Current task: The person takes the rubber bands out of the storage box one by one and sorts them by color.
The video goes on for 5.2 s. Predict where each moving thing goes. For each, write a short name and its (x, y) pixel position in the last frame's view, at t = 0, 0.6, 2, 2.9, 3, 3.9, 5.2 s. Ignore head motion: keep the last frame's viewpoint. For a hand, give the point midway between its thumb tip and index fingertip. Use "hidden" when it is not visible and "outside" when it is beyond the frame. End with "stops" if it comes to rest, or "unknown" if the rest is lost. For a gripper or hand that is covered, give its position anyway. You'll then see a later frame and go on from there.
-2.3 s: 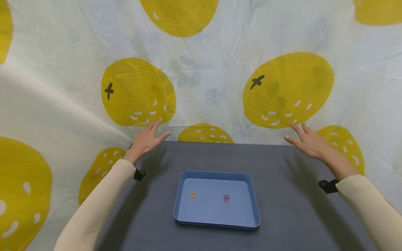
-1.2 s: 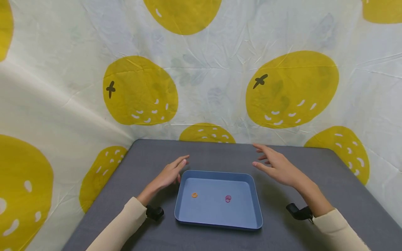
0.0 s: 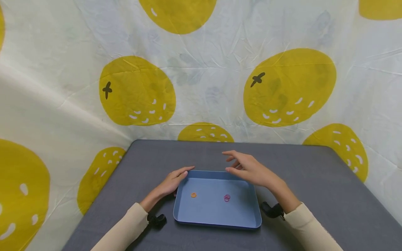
small orange rubber band: hidden hidden hidden hidden hidden (199, 185) (259, 171)
right hand: (228, 163) (213, 165) (196, 195) (198, 194) (198, 195) (203, 185) (264, 171)

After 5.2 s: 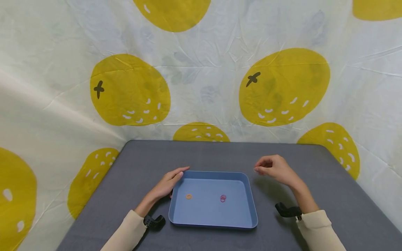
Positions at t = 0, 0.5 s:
small orange rubber band: (255, 171) (263, 174)
right hand: (260, 171) (268, 173)

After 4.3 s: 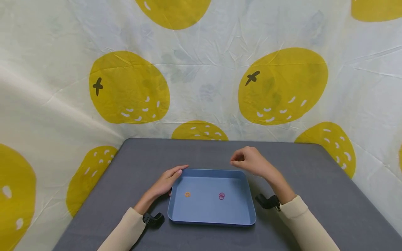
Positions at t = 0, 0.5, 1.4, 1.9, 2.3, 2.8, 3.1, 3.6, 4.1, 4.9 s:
right hand: (235, 165) (210, 173) (191, 192) (191, 195) (192, 194) (193, 193) (193, 191) (192, 193) (191, 193) (194, 188)

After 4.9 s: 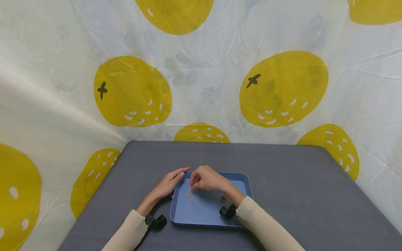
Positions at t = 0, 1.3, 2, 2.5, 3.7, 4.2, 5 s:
small orange rubber band: (192, 190) (233, 171) (258, 171) (266, 176) (270, 179) stops
right hand: (195, 189) (239, 172) (264, 172) (272, 175) (275, 181) (276, 181) (272, 172)

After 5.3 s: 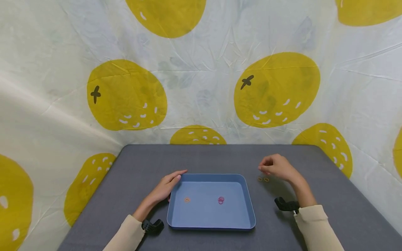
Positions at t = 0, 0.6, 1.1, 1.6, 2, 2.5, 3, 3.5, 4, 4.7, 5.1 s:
small orange rubber band: hidden hidden hidden hidden hidden hidden hidden hidden (188, 198) (192, 194) (196, 188)
right hand: (264, 170) (250, 170) (230, 176) (209, 182) (197, 190) (193, 197) (191, 198) (189, 200) (190, 197) (195, 193) (199, 187)

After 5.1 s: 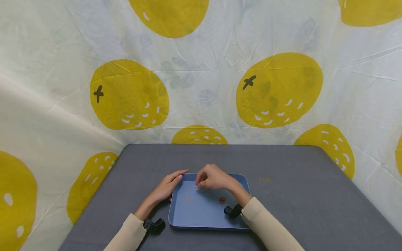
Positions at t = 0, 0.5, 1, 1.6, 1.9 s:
small orange rubber band: (197, 188) (209, 181) (227, 175) (249, 175) (259, 175)
right hand: (201, 187) (214, 181) (233, 175) (256, 174) (264, 174)

